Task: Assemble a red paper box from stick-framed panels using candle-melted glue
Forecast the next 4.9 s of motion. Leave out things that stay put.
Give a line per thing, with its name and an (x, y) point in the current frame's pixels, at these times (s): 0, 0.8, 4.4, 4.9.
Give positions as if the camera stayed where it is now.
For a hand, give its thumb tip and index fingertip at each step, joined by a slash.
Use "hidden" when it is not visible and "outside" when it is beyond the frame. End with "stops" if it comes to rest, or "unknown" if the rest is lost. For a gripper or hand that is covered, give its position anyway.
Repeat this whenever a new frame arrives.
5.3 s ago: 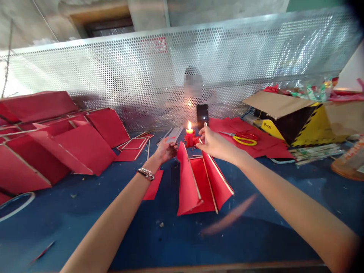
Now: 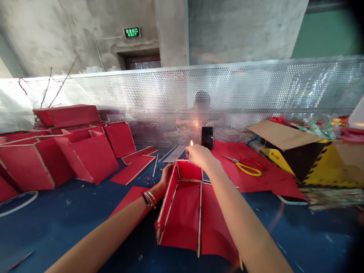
translucent glue stick: (189, 157) (189, 157) (196, 153) (192, 157)
right hand: (192, 158)/(188, 158) (193, 156)/(189, 156) (200, 155)/(194, 154) (196, 158)/(190, 159)

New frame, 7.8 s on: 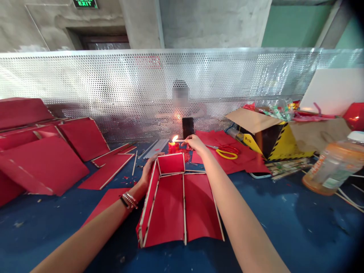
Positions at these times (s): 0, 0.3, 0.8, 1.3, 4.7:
right hand: (186, 142)/(186, 139) (186, 140)/(185, 138) (185, 144)/(184, 146) (186, 146)/(187, 147) (183, 148)/(182, 146)

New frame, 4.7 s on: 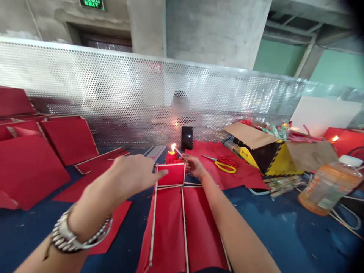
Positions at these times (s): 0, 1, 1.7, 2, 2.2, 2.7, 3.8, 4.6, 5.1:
translucent glue stick: (181, 155) (182, 154) (182, 156) (186, 149) (186, 135) (171, 157) (172, 164) (154, 171) (155, 169)
left hand: (165, 171)/(147, 180) (154, 177)/(152, 180) (145, 178)/(143, 182) (146, 178)/(143, 181) (144, 178)/(143, 182) (146, 178)/(144, 179) (143, 179)/(141, 178) (146, 180)/(146, 177) (146, 181)/(147, 177)
right hand: (185, 157)/(183, 155) (185, 158)/(184, 156) (187, 159)/(185, 157) (189, 156)/(189, 154) (187, 145)/(188, 145) (181, 163)/(174, 166) (181, 166)/(175, 165) (159, 171)/(153, 169) (160, 168)/(154, 168)

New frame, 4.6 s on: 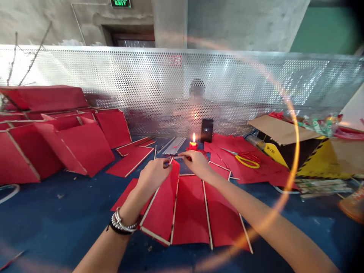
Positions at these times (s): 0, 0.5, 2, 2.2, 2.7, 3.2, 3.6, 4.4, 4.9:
small stick-framed red panel: (219, 172) (219, 172) (218, 174) (218, 173) (206, 161) (193, 165) stops
translucent glue stick: (179, 157) (179, 156) (216, 153) (216, 153) (210, 134) (194, 144) stops
right hand: (183, 157)/(178, 155) (184, 156)/(178, 155) (218, 163)/(220, 160) (222, 166)/(221, 163) (207, 150)/(209, 145) (195, 155)/(195, 152) (193, 155)/(198, 152) (194, 156)/(200, 152) (194, 156)/(197, 153)

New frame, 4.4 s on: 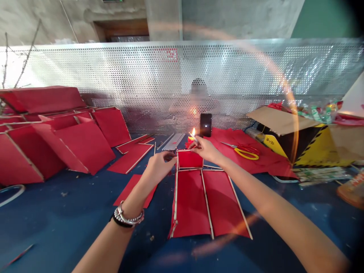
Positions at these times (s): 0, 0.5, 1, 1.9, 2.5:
left hand: (177, 157)/(176, 159) (176, 157)/(175, 159) (174, 153)/(179, 152) (176, 151)/(185, 151) (177, 150)/(185, 152)

